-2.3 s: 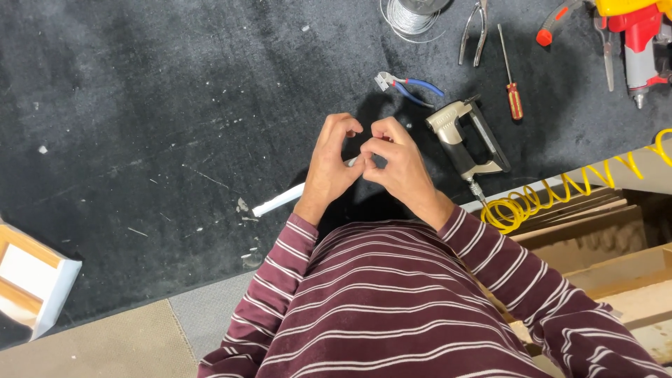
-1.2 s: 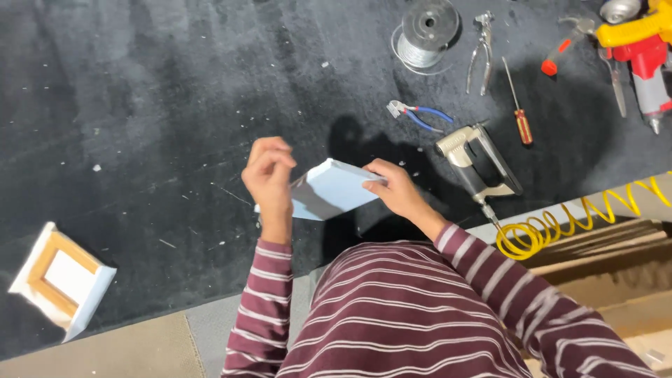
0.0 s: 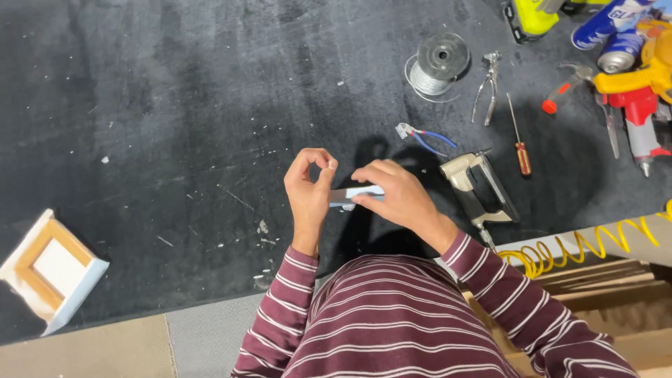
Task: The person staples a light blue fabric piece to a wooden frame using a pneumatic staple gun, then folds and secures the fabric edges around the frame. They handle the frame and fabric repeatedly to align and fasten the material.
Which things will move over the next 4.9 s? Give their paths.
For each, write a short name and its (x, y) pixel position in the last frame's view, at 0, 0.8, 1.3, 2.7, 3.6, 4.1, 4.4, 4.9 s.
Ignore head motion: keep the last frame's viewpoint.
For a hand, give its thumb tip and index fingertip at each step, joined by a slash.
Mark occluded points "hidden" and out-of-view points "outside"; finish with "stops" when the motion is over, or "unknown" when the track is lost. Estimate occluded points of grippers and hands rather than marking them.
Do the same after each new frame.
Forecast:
light blue wrapped canvas: (344, 196) (365, 189) (368, 190) (372, 186) (374, 185) (344, 193) (344, 191) (347, 186)
pneumatic staple gun: (479, 189) (479, 189) (479, 189) (477, 203) (461, 210) (479, 212) stops
left hand: (336, 162)/(327, 171) (348, 158)/(344, 172) (365, 162)/(359, 170) (369, 169)/(369, 160) (384, 187)/(388, 176) (404, 180)/(409, 173) (403, 173)/(407, 175) (407, 168)/(407, 176)
right hand: (355, 198)/(353, 179) (403, 177)/(403, 174) (413, 172)/(412, 172) (497, 169)/(475, 203) (479, 172)/(451, 206) (504, 176)/(474, 210) stops

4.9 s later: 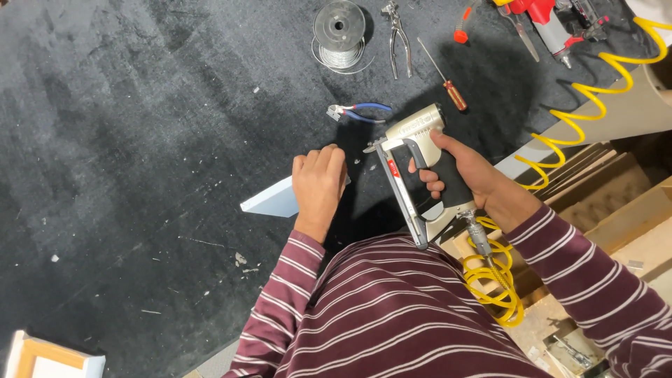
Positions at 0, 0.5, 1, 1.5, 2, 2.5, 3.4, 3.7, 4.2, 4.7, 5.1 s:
light blue wrapped canvas: (286, 196) (285, 202) (284, 210) stops
pneumatic staple gun: (422, 170) (424, 174) (417, 178) (399, 185) (400, 188) (401, 189) (401, 191) (403, 188) (405, 187) (403, 189) (400, 190)
left hand: (337, 155)/(340, 164) (350, 168)/(342, 176) (341, 174)/(338, 172) (341, 177)/(337, 163) (343, 177)/(343, 174) (347, 179)/(345, 176) (355, 181)/(343, 168) (350, 183)/(342, 173) stops
right hand: (431, 128)/(419, 168) (435, 130)/(426, 171) (425, 137)/(417, 177) (402, 145)/(389, 185) (404, 149)/(389, 189) (403, 151)/(390, 189) (402, 153)/(391, 190) (404, 154)/(391, 190) (408, 155)/(394, 193) (403, 157)/(392, 194) (400, 156)/(390, 194)

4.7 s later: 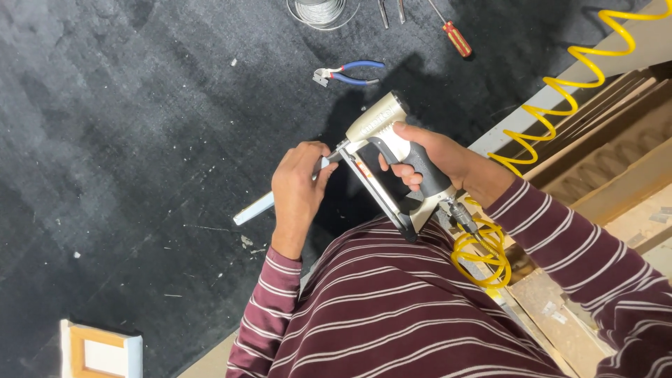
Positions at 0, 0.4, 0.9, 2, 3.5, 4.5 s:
light blue wrapped canvas: (270, 201) (271, 200) (292, 177) (232, 234) hidden (7, 357)
pneumatic staple gun: (396, 161) (395, 161) (423, 106) hidden hidden hidden
left hand: (336, 163)/(329, 157) (336, 162)/(327, 156) (301, 162)/(294, 160) (192, 263)/(199, 276) outside outside
right hand: (394, 125)/(386, 167) (392, 123)/(384, 166) (416, 88)/(416, 110) (299, 189)/(272, 153) unknown

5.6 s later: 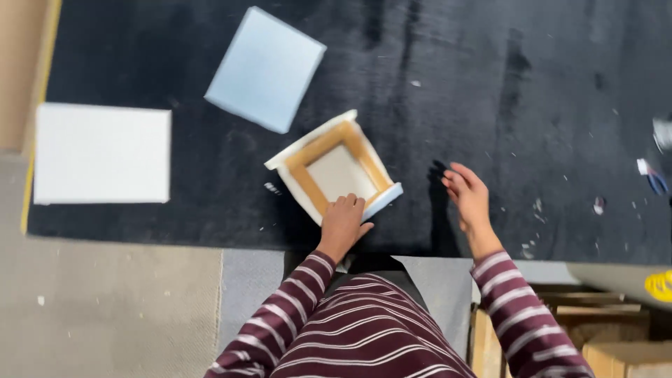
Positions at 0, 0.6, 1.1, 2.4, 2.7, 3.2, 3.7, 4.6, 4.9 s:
wooden frame with loose light blue fabric edges: (335, 173) (393, 196) (509, 208) (548, 201) (542, 203) (559, 206) (546, 204) (553, 204) (554, 204)
small razor blade: (643, 166) (643, 166) (643, 166) hidden (648, 175) (590, 252) (597, 259) (583, 246) (587, 247)
left hand: (366, 225)/(359, 205) (421, 240)/(435, 234) (526, 256)/(524, 260) (577, 248)/(583, 246) (572, 242)/(569, 241) (577, 255)/(582, 253) (568, 246)/(563, 246) (575, 244)/(575, 247) (574, 242)/(575, 246)
right hand: (454, 177)/(452, 166) (543, 312)/(541, 300) (612, 304)/(609, 294) (637, 170)/(637, 167) (646, 176)/(643, 175) (587, 252)/(584, 244) (590, 263)/(595, 259) (579, 247)/(582, 243) (583, 251)/(585, 244)

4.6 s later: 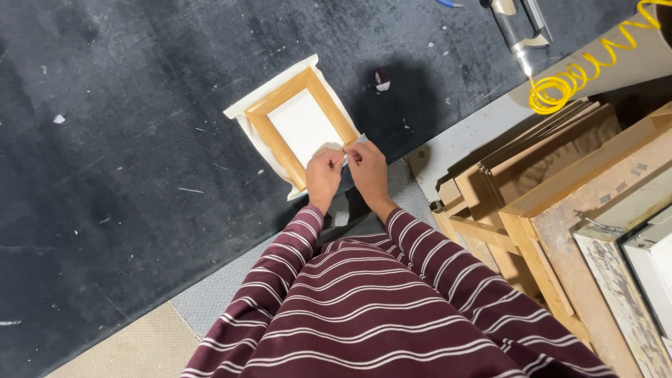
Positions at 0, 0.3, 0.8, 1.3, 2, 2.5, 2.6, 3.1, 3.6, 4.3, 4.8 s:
wooden frame with loose light blue fabric edges: (300, 126) (299, 126) (298, 126) (299, 127) (298, 128) (301, 127) (299, 125) (306, 125) (308, 123) (304, 125) (318, 128)
small razor blade: (345, 159) (347, 158) (345, 158) (346, 160) (345, 157) (345, 160) (343, 165) (344, 165) (333, 182) hidden hidden
left hand: (343, 158)/(343, 162) (342, 156)/(342, 161) (343, 154)/(345, 158) (342, 156)/(346, 158) (344, 158)/(344, 157) (345, 158)/(344, 160) (342, 158)/(342, 158) (346, 145)/(346, 143) (341, 135)/(340, 134) (342, 160)/(333, 163) (380, 138)/(369, 145)
right hand: (350, 158)/(347, 152) (352, 161)/(349, 153) (350, 158)/(346, 152) (349, 158)/(345, 154) (349, 162)/(349, 156) (345, 166)/(346, 160) (345, 169)/(347, 163) (346, 168)/(348, 163) (333, 184)/(334, 177) (332, 176)/(336, 171) (376, 156)/(376, 154)

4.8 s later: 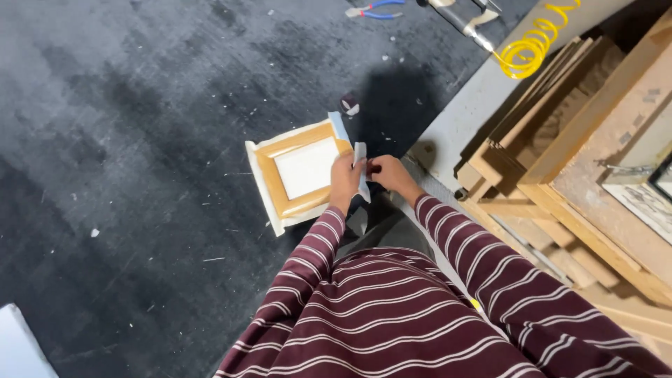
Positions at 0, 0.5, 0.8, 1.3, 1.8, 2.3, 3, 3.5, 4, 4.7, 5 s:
wooden frame with loose light blue fabric edges: (307, 170) (309, 168) (308, 167) (306, 170) (307, 172) (306, 172) (307, 172) (314, 169) (312, 158) (313, 165) (313, 166)
left hand: (364, 159)/(358, 169) (370, 155)/(358, 167) (370, 155)/(361, 164) (365, 148)/(363, 158) (364, 142)/(362, 156) (364, 141)/(366, 151) (362, 138)/(364, 141) (368, 136)/(361, 147) (251, 163)/(247, 165) (369, 135)/(362, 130) (362, 132)/(360, 131)
right hand: (369, 177)/(368, 175) (369, 179)/(368, 177) (370, 179)/(370, 176) (372, 184)/(371, 181) (368, 194)/(371, 190) (367, 193)/(370, 189) (362, 197)/(361, 194) (364, 196)/(366, 203) (365, 163)/(367, 161) (364, 147)/(365, 147) (367, 145)/(363, 141)

